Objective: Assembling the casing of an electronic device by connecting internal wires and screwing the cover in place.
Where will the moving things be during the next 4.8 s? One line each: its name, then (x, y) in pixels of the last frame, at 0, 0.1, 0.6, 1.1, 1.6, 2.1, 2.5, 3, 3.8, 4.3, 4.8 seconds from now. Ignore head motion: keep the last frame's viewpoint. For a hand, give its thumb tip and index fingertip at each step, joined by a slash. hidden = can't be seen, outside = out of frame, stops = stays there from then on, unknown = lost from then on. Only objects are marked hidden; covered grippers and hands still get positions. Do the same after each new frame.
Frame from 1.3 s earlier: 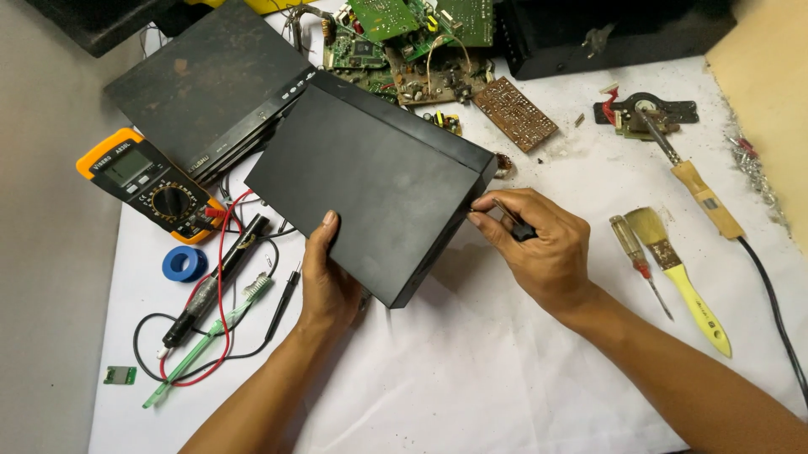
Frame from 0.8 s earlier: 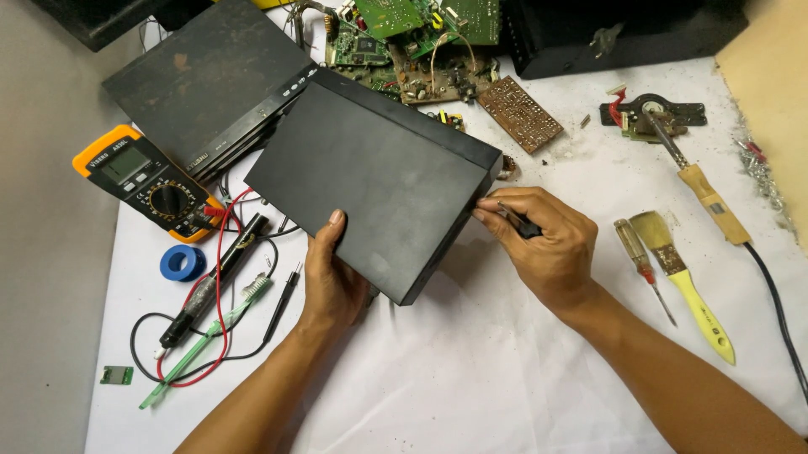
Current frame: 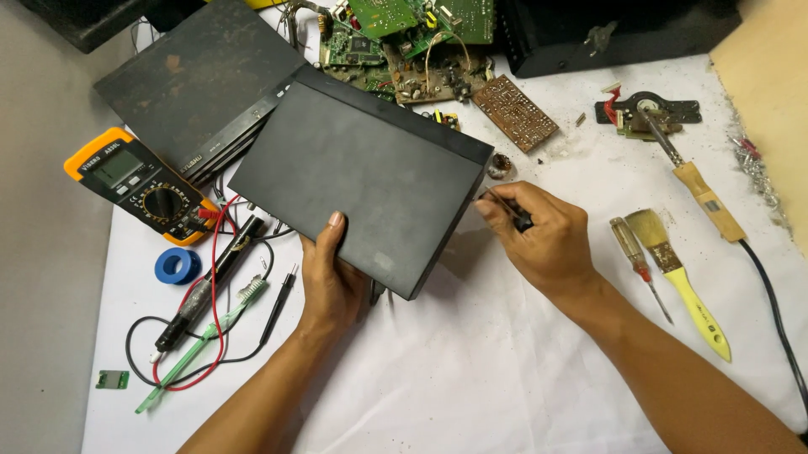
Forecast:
black-handled screwdriver: (513, 213) (516, 205) (523, 218) (523, 220) (520, 220) (517, 227) (528, 221) (521, 212) (523, 205) stops
right hand: (486, 197)/(490, 200) (507, 196)/(493, 197) (507, 210)/(501, 200) (504, 211)/(498, 200) (505, 210)/(498, 203) (497, 216)/(494, 213) (516, 223)/(520, 215) (510, 218)/(521, 198) (506, 199)/(509, 199) (520, 193)/(517, 201) (508, 202)/(522, 200)

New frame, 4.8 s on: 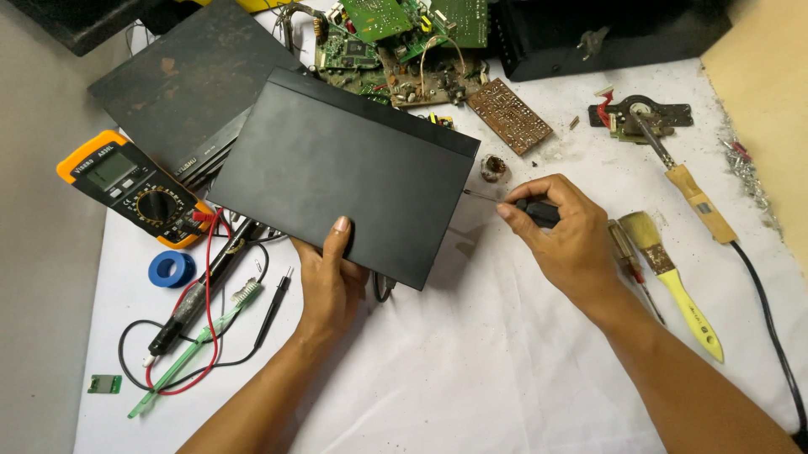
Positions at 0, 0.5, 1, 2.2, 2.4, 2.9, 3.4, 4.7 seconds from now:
black DVD player: (345, 177) (344, 178) (346, 179) (351, 179) (357, 180) (357, 181) (361, 183) (291, 176)
black-handled screwdriver: (521, 207) (520, 211) (519, 209) (517, 227) (523, 224) (517, 233) (520, 246) (518, 238)
left hand: (343, 214)/(316, 201) (342, 219)/(317, 209) (340, 211)/(314, 197) (345, 213)/(318, 194) (355, 218)/(324, 197) (350, 225)/(323, 199) (349, 230)/(325, 200) (231, 222)/(250, 199)
right hand: (502, 205)/(516, 202) (497, 210)/(513, 200) (505, 218)/(516, 201) (490, 232)/(498, 205) (502, 216)/(508, 216) (496, 223)/(499, 226) (502, 226)/(499, 244) (486, 236)/(479, 232)

